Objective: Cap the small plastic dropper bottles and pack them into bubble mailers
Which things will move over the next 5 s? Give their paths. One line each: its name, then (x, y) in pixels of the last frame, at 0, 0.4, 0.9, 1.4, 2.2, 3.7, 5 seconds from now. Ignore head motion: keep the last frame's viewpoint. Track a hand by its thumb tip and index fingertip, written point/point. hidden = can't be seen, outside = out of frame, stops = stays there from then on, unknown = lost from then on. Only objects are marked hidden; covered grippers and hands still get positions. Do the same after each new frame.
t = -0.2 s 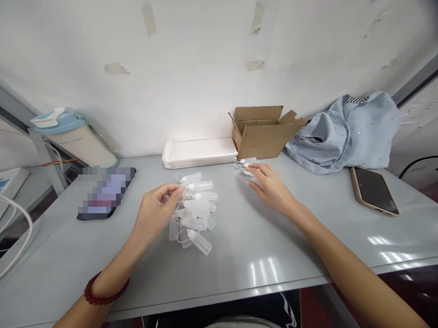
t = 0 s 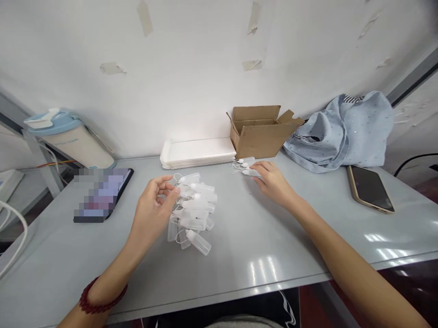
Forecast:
small translucent dropper bottle: (252, 173) (251, 176) (233, 193) (227, 204) (226, 209) (227, 211) (225, 213)
left hand: (180, 188)/(173, 178) (179, 192)/(175, 179) (199, 206)/(204, 198) (202, 212)/(208, 218) (210, 217)/(216, 224) (207, 217)/(214, 220) (207, 218)/(213, 224)
right hand: (254, 177)/(248, 169) (251, 179)/(246, 175) (240, 189)/(231, 195) (232, 198)/(224, 205) (231, 205)/(221, 209) (231, 208)/(224, 212) (230, 210)/(220, 212)

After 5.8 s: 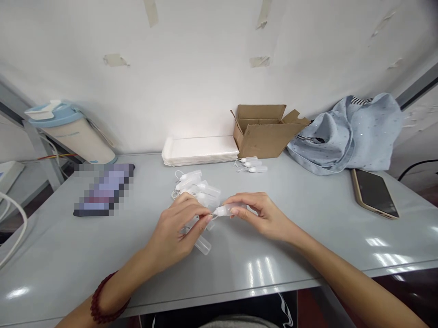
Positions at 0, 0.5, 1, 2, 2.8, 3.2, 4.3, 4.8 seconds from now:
small translucent dropper bottle: (227, 210) (210, 195) (199, 193) hidden hidden hidden hidden hidden
small translucent dropper bottle: (259, 169) (259, 169) (259, 169) (232, 198) (229, 210) stops
left hand: (209, 216)/(214, 221) (192, 201)/(193, 206) (180, 191)/(182, 200) (194, 199)/(198, 196) (203, 209)/(206, 219) (203, 208)/(206, 221) (206, 212)/(209, 228) (208, 213)/(212, 225)
right hand: (230, 209)/(223, 210) (238, 193)/(234, 183) (266, 173)/(260, 167) (234, 201)/(231, 203) (231, 216)/(231, 213) (231, 218)/(230, 216) (231, 214)/(228, 212) (229, 217)/(226, 213)

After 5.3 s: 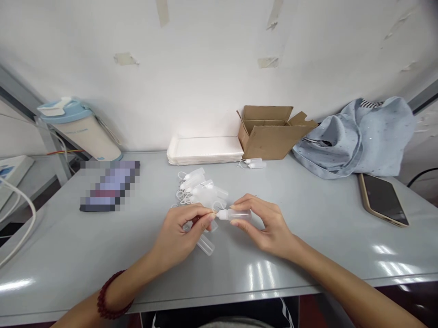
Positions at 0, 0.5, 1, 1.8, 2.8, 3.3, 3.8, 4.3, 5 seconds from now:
small translucent dropper bottle: (233, 215) (233, 215) (234, 211) (218, 197) (220, 193) stops
small translucent dropper bottle: (257, 165) (257, 165) (257, 165) (257, 165) (261, 173) (245, 194) (238, 211) (237, 213) (237, 215)
left hand: (213, 214)/(214, 228) (213, 215)/(212, 231) (211, 212)/(213, 221) (199, 200)/(198, 210) (178, 182)/(177, 192) (200, 200)/(204, 195) (209, 207)/(213, 211) (211, 213)/(216, 220) (213, 213)/(216, 222)
right hand: (235, 221)/(232, 215) (235, 220)/(231, 215) (235, 218)/(232, 211) (236, 203)/(234, 190) (260, 175)/(256, 170) (243, 193)/(238, 196) (236, 210)/(232, 214) (233, 212)/(228, 216) (233, 215)/(230, 218)

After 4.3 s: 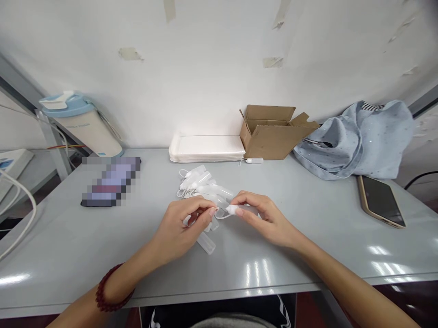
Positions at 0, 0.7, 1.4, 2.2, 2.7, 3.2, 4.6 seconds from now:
left hand: (213, 210)/(217, 217) (215, 210)/(218, 219) (217, 216)/(221, 224) (216, 217)/(218, 227) (217, 217)/(220, 227) (219, 221)/(224, 223) (206, 200)/(210, 216)
right hand: (235, 210)/(230, 213) (235, 212)/(231, 216) (235, 214)/(231, 217) (237, 215)/(234, 217) (237, 220)/(232, 219) (234, 220)/(230, 219) (239, 208)/(232, 203)

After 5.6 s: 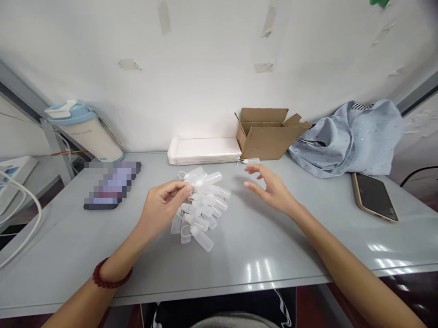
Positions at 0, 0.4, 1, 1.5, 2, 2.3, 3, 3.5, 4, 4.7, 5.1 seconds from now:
small translucent dropper bottle: (251, 161) (252, 161) (255, 172) (237, 194) (235, 203) (234, 205) (233, 206) (232, 207) (232, 209) (229, 211) (229, 212)
left hand: (192, 188)/(192, 197) (179, 179)/(181, 183) (182, 182)/(183, 188) (205, 200)/(209, 202) (207, 201)/(206, 215) (208, 203)/(208, 216) (211, 207)/(212, 220) (211, 207)/(211, 221) (212, 209)/(212, 223) (213, 212)/(212, 227) (215, 211)/(212, 228)
right hand: (247, 183)/(245, 169) (251, 174)/(250, 160) (254, 173)/(251, 171) (237, 199)/(233, 193) (232, 209)/(228, 202) (231, 213)/(227, 203) (229, 213)/(224, 204) (230, 215)/(224, 206) (230, 217)/(223, 209) (229, 220)/(220, 212) (229, 220)/(221, 213)

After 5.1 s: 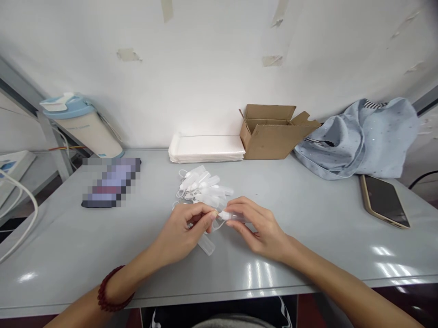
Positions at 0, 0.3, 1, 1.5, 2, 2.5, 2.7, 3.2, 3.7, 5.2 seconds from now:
small translucent dropper bottle: (234, 216) (235, 215) (233, 219) (232, 215) (205, 185) (205, 185) (205, 185) (205, 185) hidden hidden
white bubble mailer: (207, 145) (207, 145) (207, 145) (207, 145) (207, 145) (202, 145) (201, 145) (200, 145) (235, 154) (256, 187)
left hand: (218, 213)/(214, 231) (209, 203)/(211, 221) (216, 216)/(214, 230) (215, 211)/(214, 223) (185, 188)/(188, 191) (184, 185)/(188, 188) (181, 184)/(185, 187) (179, 172)/(180, 188) (190, 157)/(194, 150) (201, 172)/(199, 179)
right hand: (233, 223)/(224, 215) (232, 223)/(223, 214) (232, 228)/(223, 218) (230, 223)/(222, 212) (239, 199)/(237, 186) (222, 154)/(220, 150) (223, 152)/(221, 150) (225, 153)/(222, 160) (256, 182)/(250, 179) (252, 197)/(245, 170)

